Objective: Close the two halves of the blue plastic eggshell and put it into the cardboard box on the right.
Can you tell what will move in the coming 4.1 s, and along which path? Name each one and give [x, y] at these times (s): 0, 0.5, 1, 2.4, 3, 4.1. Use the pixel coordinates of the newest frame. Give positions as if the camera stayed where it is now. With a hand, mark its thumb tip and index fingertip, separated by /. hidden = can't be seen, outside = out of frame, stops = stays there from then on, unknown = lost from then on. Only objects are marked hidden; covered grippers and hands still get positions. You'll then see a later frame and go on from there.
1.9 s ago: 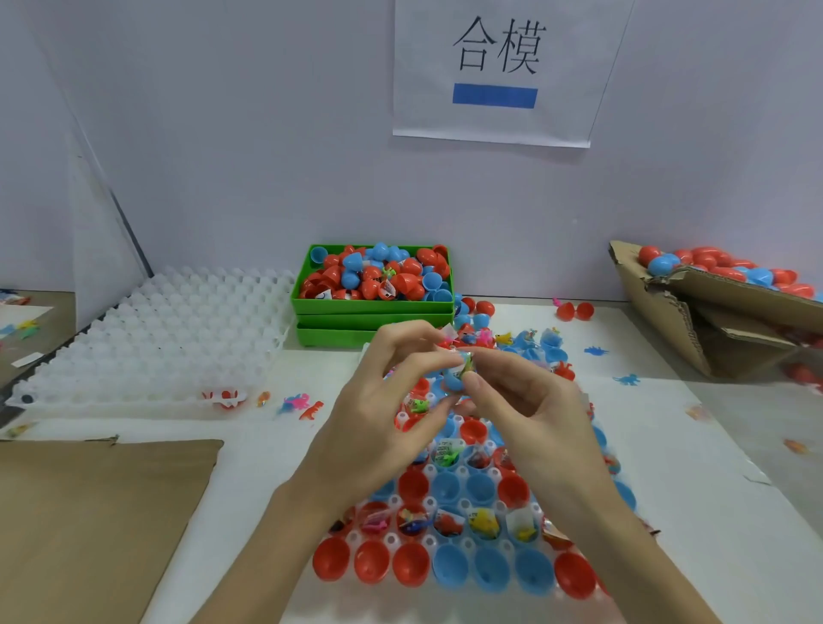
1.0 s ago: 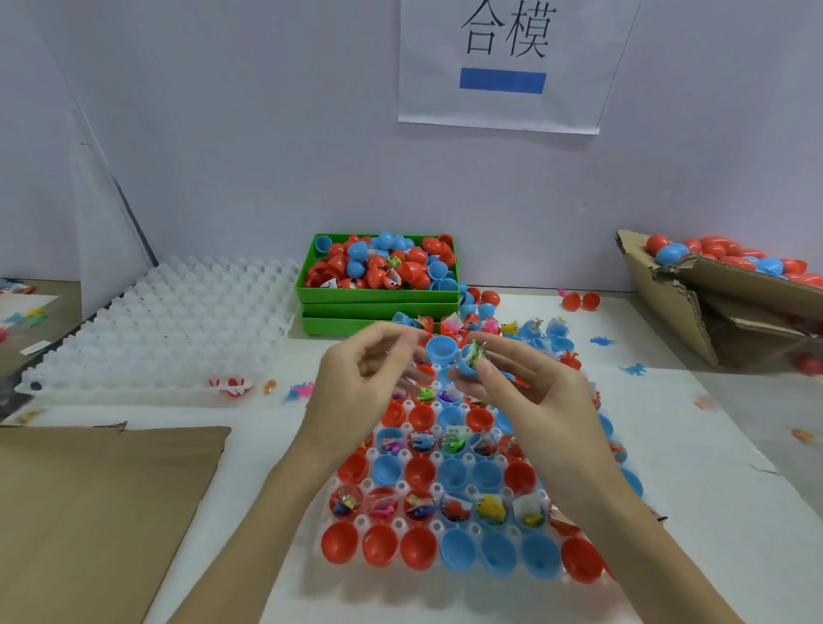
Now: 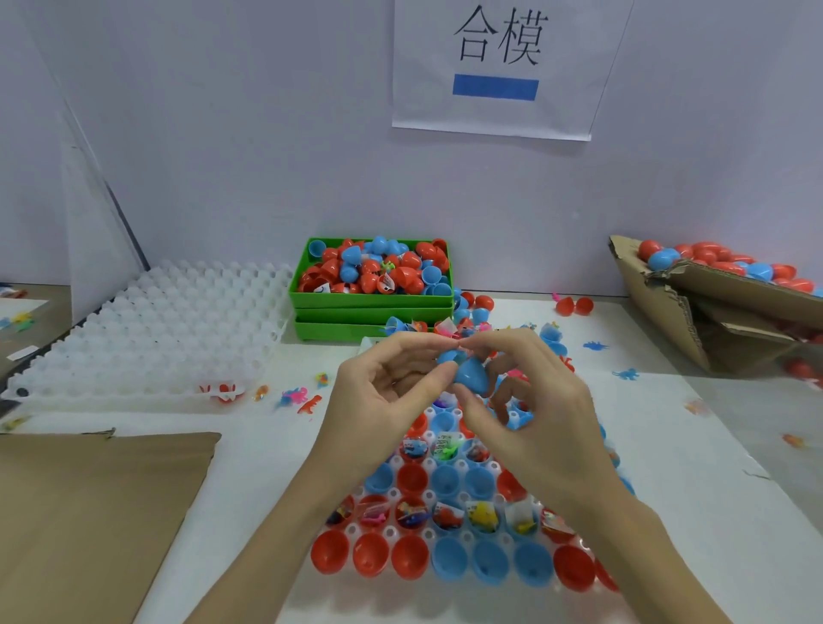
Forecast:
blue plastic eggshell: [464, 371] [448, 365] [450, 363] [471, 373] [465, 374] [463, 366]
left hand: [448, 371]/[452, 343] [437, 366]/[443, 343] [436, 367]/[445, 344] [454, 392]/[461, 347] [471, 395]/[476, 343] [439, 348]/[456, 331]
right hand: [459, 386]/[466, 346] [454, 381]/[452, 345] [467, 373]/[458, 341] [448, 386]/[459, 355] [475, 385]/[433, 354] [443, 389]/[466, 326]

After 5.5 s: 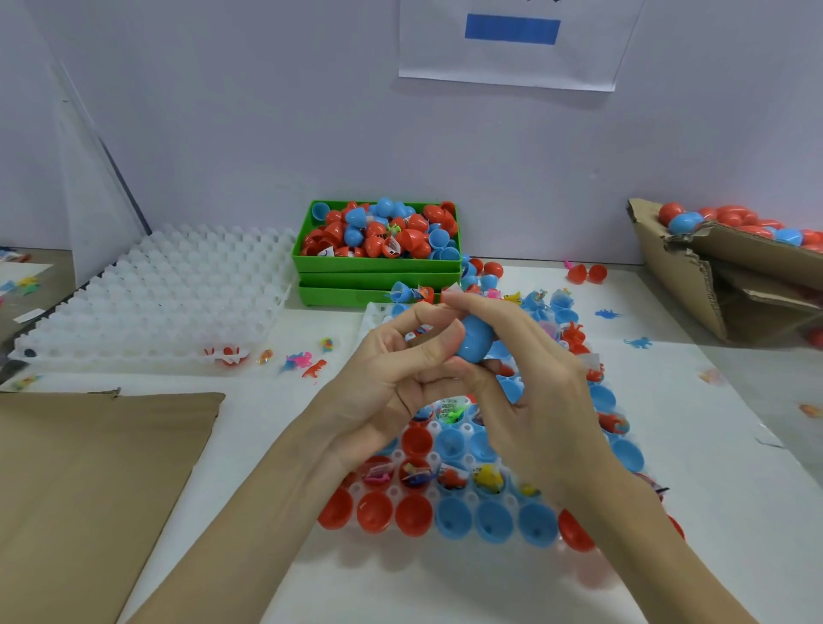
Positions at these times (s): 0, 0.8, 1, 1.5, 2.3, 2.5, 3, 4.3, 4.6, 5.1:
blue plastic eggshell: [472, 338] [453, 320] [455, 321] [459, 321] [464, 327] [471, 335] [597, 237] hidden hidden hidden
blue plastic eggshell: [403, 299] [403, 299] [403, 299] [403, 299] [403, 299] [403, 299] [403, 299] [408, 293] [414, 288] [456, 331]
left hand: [467, 327]/[477, 317] [455, 332]/[460, 282] [454, 332]/[460, 284] [431, 298]/[475, 307] [443, 303]/[492, 328] [459, 318]/[485, 340] [376, 287]/[409, 313] [400, 278]/[413, 311] [390, 276]/[404, 304] [443, 349]/[448, 344]
right hand: [458, 357]/[458, 297] [454, 352]/[471, 287] [456, 354]/[477, 293] [457, 343]/[476, 303] [452, 353]/[467, 295] [455, 359]/[464, 305] [599, 226]/[582, 231] [529, 320]/[510, 313] [522, 321]/[499, 316] [455, 347]/[452, 308]

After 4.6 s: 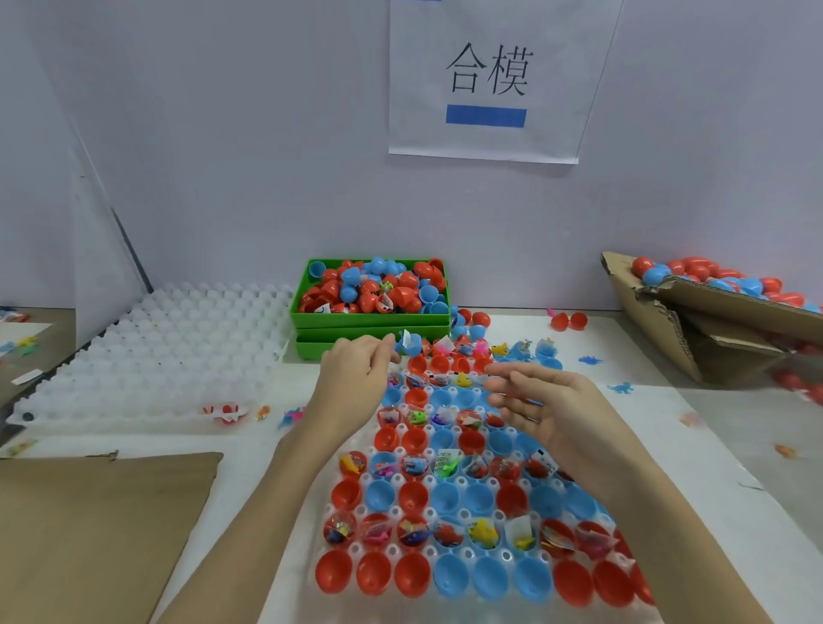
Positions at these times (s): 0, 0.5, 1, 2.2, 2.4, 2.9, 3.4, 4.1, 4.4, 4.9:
blue plastic eggshell: [408, 345] [448, 388] [427, 386] [428, 378] [433, 383] [433, 386] [428, 393] [432, 396] [448, 394] [446, 395]
left hand: [385, 333]/[398, 358] [436, 405]/[441, 399] [422, 389]/[417, 348] [427, 390]/[420, 359] [437, 398]/[425, 367] [442, 384]/[426, 371] [448, 406]/[424, 341] [445, 404]/[447, 374] [420, 380]/[444, 364] [439, 393]/[445, 397]
right hand: [508, 375]/[487, 370] [448, 402]/[443, 366] [436, 410]/[428, 359] [429, 401]/[436, 353] [428, 410]/[441, 353] [430, 402]/[431, 351] [432, 415]/[396, 366] [444, 395]/[401, 382] [423, 404]/[433, 374] [429, 414]/[435, 368]

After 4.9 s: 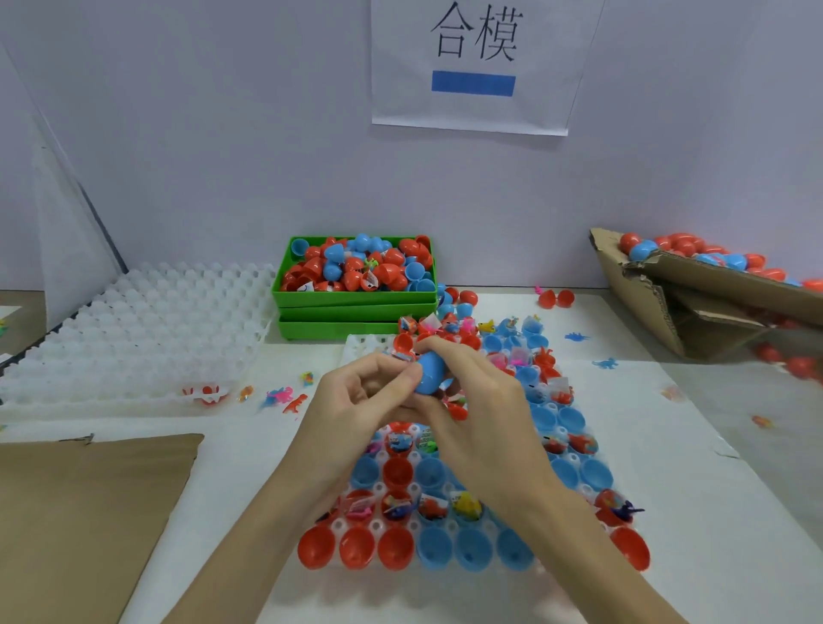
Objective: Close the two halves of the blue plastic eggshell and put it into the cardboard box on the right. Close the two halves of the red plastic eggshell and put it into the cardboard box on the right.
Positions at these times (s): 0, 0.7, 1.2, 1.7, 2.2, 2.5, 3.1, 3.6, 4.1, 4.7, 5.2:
blue plastic eggshell: [428, 372] [693, 246] stops
red plastic eggshell: [405, 335] [405, 335] [405, 335] [400, 323] [419, 384] [409, 370] [399, 348] [399, 356] [414, 350] [412, 359] [426, 370]
left hand: [420, 368]/[427, 373] [350, 341]/[376, 364] [394, 359]/[401, 354] [403, 316]/[385, 354] [423, 411]/[413, 400] [411, 388]/[402, 365] [407, 370]/[399, 319] [402, 362]/[397, 337] [413, 374]/[410, 326] [416, 382]/[410, 336] [414, 400]/[431, 343]
right hand: [411, 390]/[417, 344] [558, 269]/[542, 266] [501, 348]/[480, 348] [495, 356]/[475, 355] [435, 380]/[420, 341] [429, 371]/[421, 351] [433, 360]/[411, 332] [408, 367]/[417, 331] [426, 354]/[423, 329] [391, 378]/[404, 334] [413, 374]/[403, 360]

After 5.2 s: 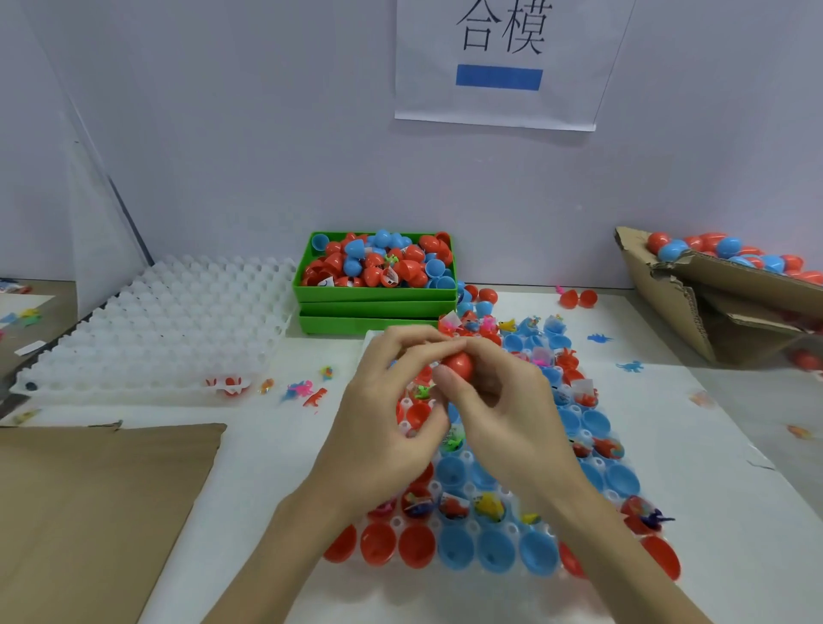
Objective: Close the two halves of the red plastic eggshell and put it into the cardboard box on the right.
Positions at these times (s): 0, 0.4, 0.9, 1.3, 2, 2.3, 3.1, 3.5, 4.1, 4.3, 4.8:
red plastic eggshell: [455, 367] [443, 365] [434, 365] [434, 357] hidden hidden hidden hidden hidden hidden hidden
red plastic eggshell: [449, 324] [449, 324] [449, 324] [449, 324] [449, 324] [449, 324] [451, 328] [454, 329] [475, 344] [461, 381] [432, 348]
left hand: [438, 397]/[458, 340] [457, 374]/[444, 338] [445, 381]/[438, 339] [439, 375]/[440, 329] [386, 359]/[397, 363] [386, 358]/[392, 354] [446, 329]/[453, 323] [456, 329]/[455, 332] [478, 367]/[471, 354] [479, 414]/[461, 386] [430, 365]/[424, 324]
right hand: [438, 371]/[429, 356] [449, 356]/[406, 341] [444, 359]/[401, 351] [438, 356]/[408, 345] [580, 277]/[547, 276] [530, 339]/[508, 335] [519, 352]/[497, 347] [517, 355]/[496, 350] [505, 352]/[490, 328] [474, 368]/[449, 345] [460, 358]/[458, 343]

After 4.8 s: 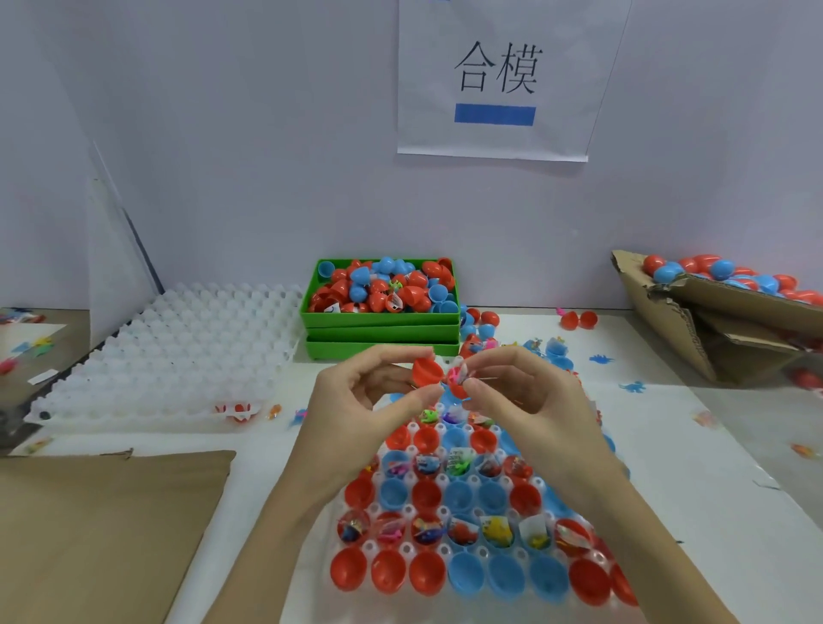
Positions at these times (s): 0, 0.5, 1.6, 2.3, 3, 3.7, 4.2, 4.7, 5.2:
left hand: [437, 391]/[430, 351] [434, 382]/[437, 347] [452, 392]/[443, 343] [455, 399]/[444, 345] [441, 385]/[440, 365] [427, 386]/[430, 385] [446, 384]/[445, 340] [452, 397]/[437, 346] [461, 398]/[442, 348]
right hand: [466, 384]/[463, 369] [453, 387]/[458, 345] [468, 375]/[460, 352] [468, 378]/[459, 358] [460, 386]/[450, 365] [446, 395]/[440, 372] [474, 374]/[466, 351] [468, 379]/[457, 353] [471, 381]/[458, 350]

